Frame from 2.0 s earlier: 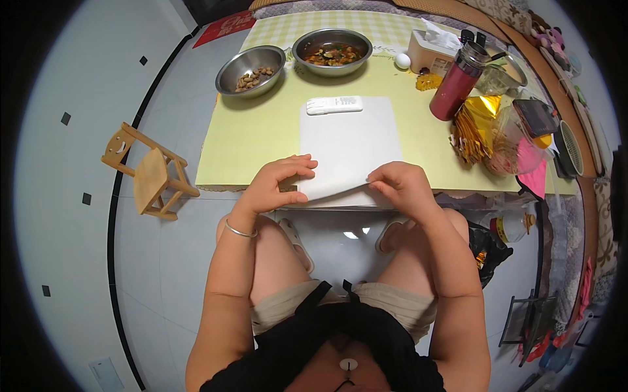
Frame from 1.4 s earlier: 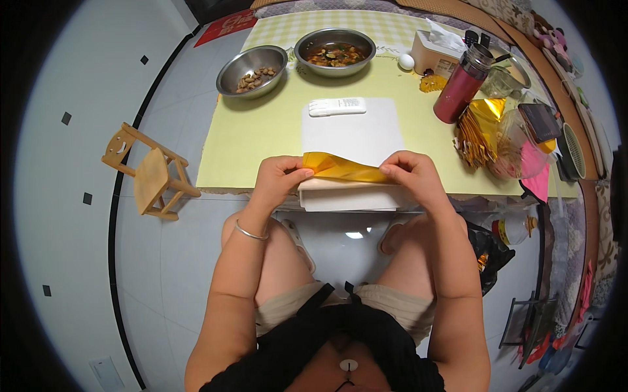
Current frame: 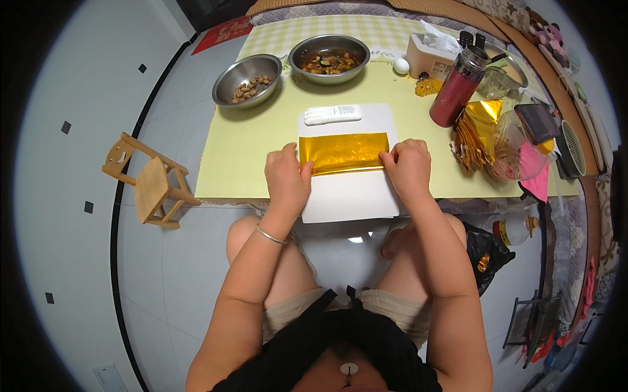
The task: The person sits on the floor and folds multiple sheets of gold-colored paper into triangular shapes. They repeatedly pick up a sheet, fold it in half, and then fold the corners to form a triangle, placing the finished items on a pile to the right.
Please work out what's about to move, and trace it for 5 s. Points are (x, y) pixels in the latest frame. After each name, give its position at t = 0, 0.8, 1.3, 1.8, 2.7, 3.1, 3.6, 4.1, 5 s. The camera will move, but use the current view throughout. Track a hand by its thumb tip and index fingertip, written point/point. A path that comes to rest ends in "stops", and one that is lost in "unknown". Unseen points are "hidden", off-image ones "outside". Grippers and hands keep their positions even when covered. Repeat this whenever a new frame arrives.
gold foil paper sheet: (343, 154) (345, 155) (342, 154) (343, 160) (348, 165) (349, 167) (351, 167) (353, 167) (344, 170)
left hand: (306, 162)/(299, 146) (297, 169)/(294, 155) (301, 149)/(300, 143) (300, 156)/(303, 158) (308, 164)/(301, 172) (311, 169)/(299, 175) (313, 171)/(299, 174) (331, 177)/(348, 167) (335, 214)/(310, 169)
right hand: (383, 156)/(393, 160) (381, 174)/(387, 154) (378, 154)/(385, 136) (382, 144)/(379, 147) (386, 159)/(392, 166) (391, 162)/(395, 166) (390, 161)/(397, 166) (383, 162)/(383, 158) (381, 175)/(379, 157)

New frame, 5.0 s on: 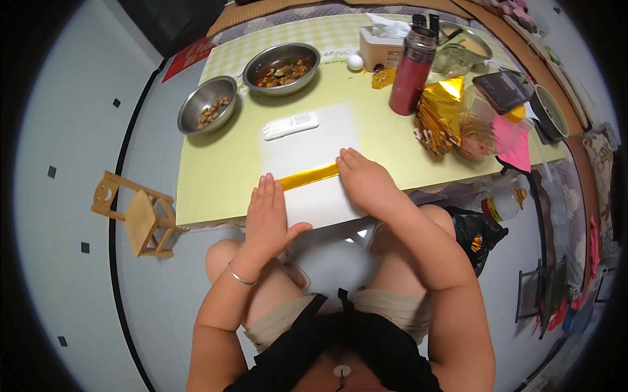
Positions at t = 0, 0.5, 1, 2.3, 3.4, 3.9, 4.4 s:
gold foil paper sheet: (309, 176) (315, 171) (319, 163) (291, 174) (296, 175) (300, 166) (300, 166)
left hand: (308, 221)/(277, 182) (301, 184)/(292, 183) (298, 173)/(295, 175) (303, 233)/(302, 199) (266, 191)/(263, 190) (284, 190)/(269, 169) (315, 209)/(291, 169)
right hand: (347, 176)/(342, 158) (334, 171)/(337, 167) (338, 163)/(336, 161) (342, 202)/(328, 188) (325, 165)/(328, 159) (325, 154)/(333, 153) (326, 152)/(334, 149)

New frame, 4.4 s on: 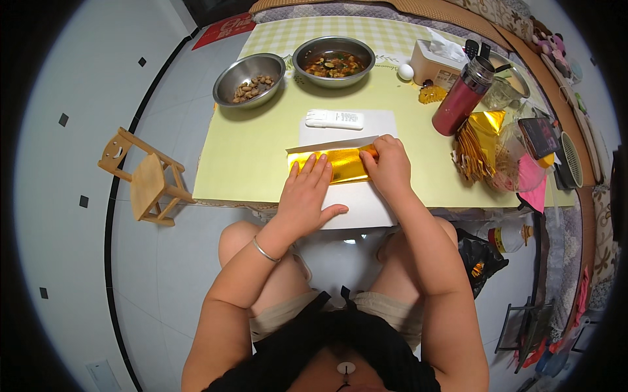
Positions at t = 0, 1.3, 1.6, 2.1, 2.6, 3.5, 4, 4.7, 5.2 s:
gold foil paper sheet: (338, 163) (332, 148) (333, 147) (331, 143) (330, 141) (326, 150) (334, 177) (339, 171) (339, 173)
left hand: (345, 209)/(328, 165) (346, 182)/(345, 174) (350, 179)/(346, 174) (342, 165)/(334, 169) (338, 158)/(329, 165) (297, 176)/(303, 159) (313, 210)/(318, 186) (315, 170)/(308, 167) (316, 173)/(308, 172)
right hand: (365, 155)/(373, 153) (365, 187)/(368, 173) (366, 173)/(366, 167) (365, 157)/(367, 149) (345, 193)/(346, 154) (337, 202)/(333, 166) (348, 202)/(355, 188) (345, 189)/(353, 184) (344, 189)/(351, 185)

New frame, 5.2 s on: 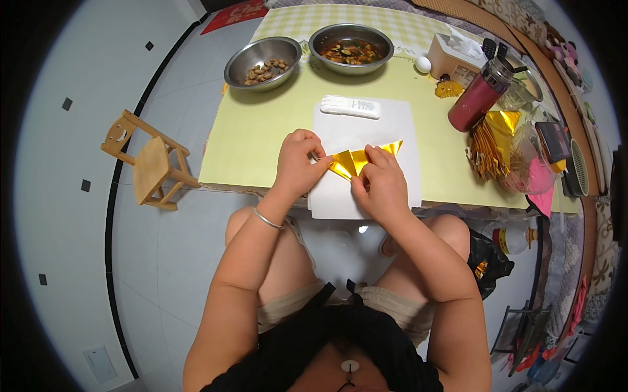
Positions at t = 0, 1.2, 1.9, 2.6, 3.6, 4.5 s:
gold foil paper sheet: (353, 162) (362, 165) (359, 166) (358, 180) (361, 135) (355, 146)
left hand: (329, 161)/(321, 159) (342, 159)/(345, 140) (348, 212)/(359, 177) (327, 190)/(333, 170) (315, 151)/(310, 147) (304, 154)/(304, 138)
right hand: (357, 179)/(364, 175) (387, 146)/(375, 120) (379, 176)/(379, 143) (385, 192)/(381, 165) (397, 144)/(408, 135) (393, 158)/(387, 155)

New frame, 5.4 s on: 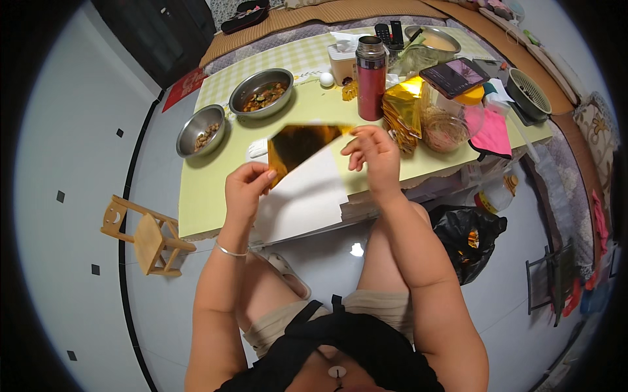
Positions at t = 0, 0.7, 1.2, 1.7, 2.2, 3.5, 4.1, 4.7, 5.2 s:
gold foil paper sheet: (302, 145) (392, 106) (400, 100) (331, 127) stops
gold foil paper sheet: (302, 194) (302, 194) (302, 194) (302, 194) (290, 186) (287, 174) (287, 174) (286, 174) (291, 176)
left hand: (273, 171)/(272, 171) (380, 124)/(380, 129) (390, 108)/(382, 105) (358, 110)/(359, 99) (293, 241)/(282, 224) (263, 192)/(247, 174) (264, 185)/(262, 167) (294, 230)/(281, 190) (266, 184)/(258, 168)
right hand: (359, 134)/(352, 140) (404, 142)/(390, 143) (400, 142)/(389, 144) (346, 156)/(345, 154) (319, 225)/(302, 193) (322, 163)/(335, 167) (322, 165)/(333, 165) (306, 217)/(305, 176) (321, 170)/(325, 152)

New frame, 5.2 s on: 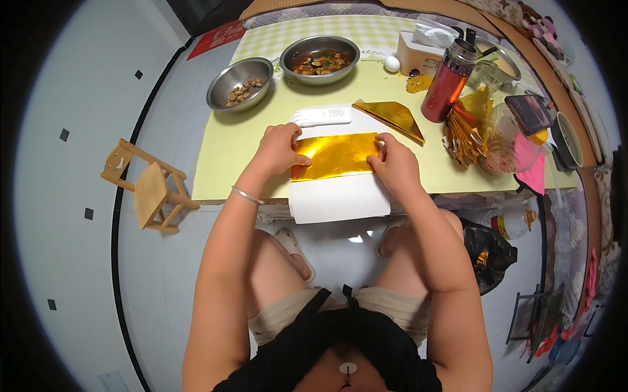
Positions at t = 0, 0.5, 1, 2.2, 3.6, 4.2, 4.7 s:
gold foil paper sheet: (392, 117) (392, 117) (392, 117) (392, 117) (390, 115) (388, 101) (382, 102)
gold foil paper sheet: (336, 157) (334, 158) (334, 165) (334, 167) (356, 164) stops
left hand: (305, 159)/(298, 139) (295, 160)/(297, 148) (297, 161)/(296, 166) (316, 179)/(335, 167) (367, 113)/(355, 104) (335, 80)/(339, 88) (341, 92)/(341, 91)
right hand: (371, 159)/(378, 141) (370, 155)/(378, 139) (379, 148)/(380, 153) (355, 185)/(351, 156) (389, 148)/(396, 139) (403, 143)/(404, 119) unknown

